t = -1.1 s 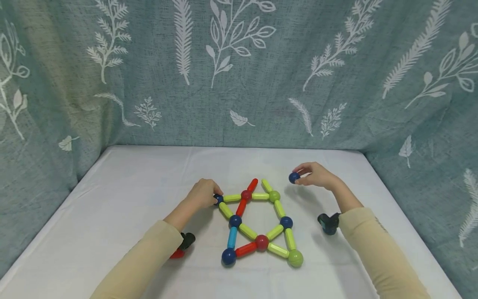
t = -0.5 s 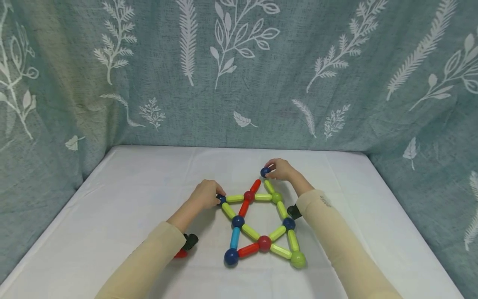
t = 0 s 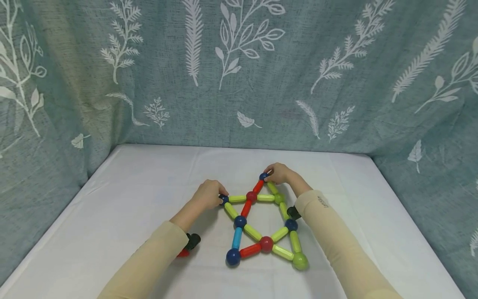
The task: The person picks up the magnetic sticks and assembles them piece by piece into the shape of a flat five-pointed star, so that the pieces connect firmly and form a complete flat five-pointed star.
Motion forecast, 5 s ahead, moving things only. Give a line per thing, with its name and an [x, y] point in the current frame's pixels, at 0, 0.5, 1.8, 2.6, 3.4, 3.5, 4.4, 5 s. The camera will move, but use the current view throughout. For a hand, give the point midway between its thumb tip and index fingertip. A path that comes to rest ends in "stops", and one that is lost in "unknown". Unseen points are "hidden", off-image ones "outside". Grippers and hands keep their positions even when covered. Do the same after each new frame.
dark blue magnetic ball: [264, 177] [265, 177] [265, 178] [256, 176] [222, 196] stops
red magnetic stick: hidden hidden hidden [182, 244] [182, 244] [182, 244] [183, 244] [189, 235]
left hand: [217, 197] [217, 197] [217, 197] [213, 202] [223, 250] [224, 252] [178, 239] [182, 232]
right hand: [255, 176] [255, 177] [285, 254] [291, 245] [295, 204] stops

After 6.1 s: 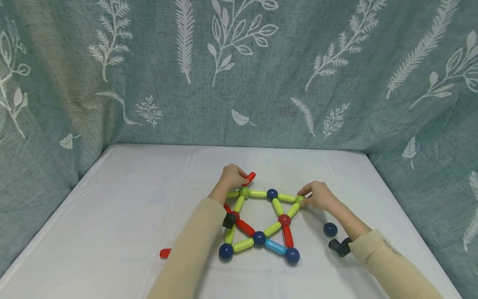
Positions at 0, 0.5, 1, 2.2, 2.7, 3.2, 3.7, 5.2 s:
dark blue magnetic ball: [215, 196] [215, 196] [215, 196] [215, 196] [216, 195] [211, 203] [207, 228] [219, 255]
red magnetic stick: [249, 179] [253, 182] [253, 183] [253, 183] [253, 183] [247, 184] [230, 192] [221, 207]
left hand: [238, 179] [241, 182] [225, 190] [213, 193] [213, 194] [208, 201] [201, 226] [181, 238]
right hand: [289, 198] [289, 198] [289, 197] [288, 211] [279, 249] [283, 245] [289, 223] [287, 200]

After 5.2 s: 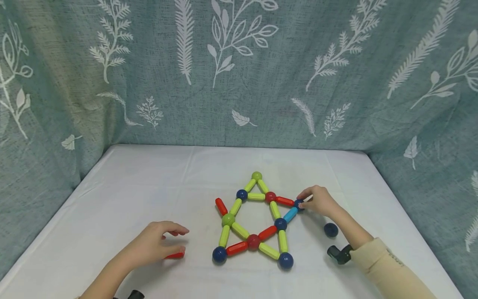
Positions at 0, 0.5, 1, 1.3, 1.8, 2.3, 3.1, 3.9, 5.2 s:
dark blue magnetic ball: [220, 255] [220, 255] [220, 255] [220, 255] [220, 255] [220, 255] [219, 254] [204, 225] [212, 204]
red magnetic stick: [221, 207] [221, 207] [221, 207] [221, 207] [221, 207] [221, 207] [221, 207] [232, 192] [250, 189]
red magnetic stick: [174, 254] [173, 252] [197, 207] [218, 188] [227, 194] [228, 196] [227, 196] [244, 187] [264, 189]
left hand: [181, 238] [166, 251] [189, 206] [208, 189] [218, 191] [218, 191] [216, 250] [199, 225] unknown

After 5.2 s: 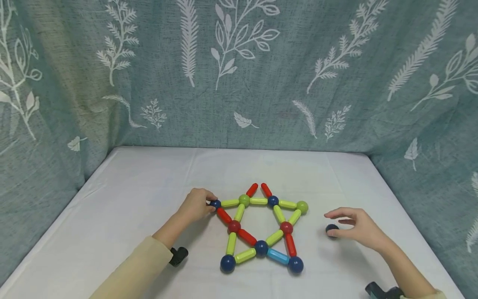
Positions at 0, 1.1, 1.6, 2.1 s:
dark blue magnetic ball: [332, 230] [311, 199] [268, 173] [260, 179]
right hand: [313, 222] [298, 197] [259, 173] [251, 178]

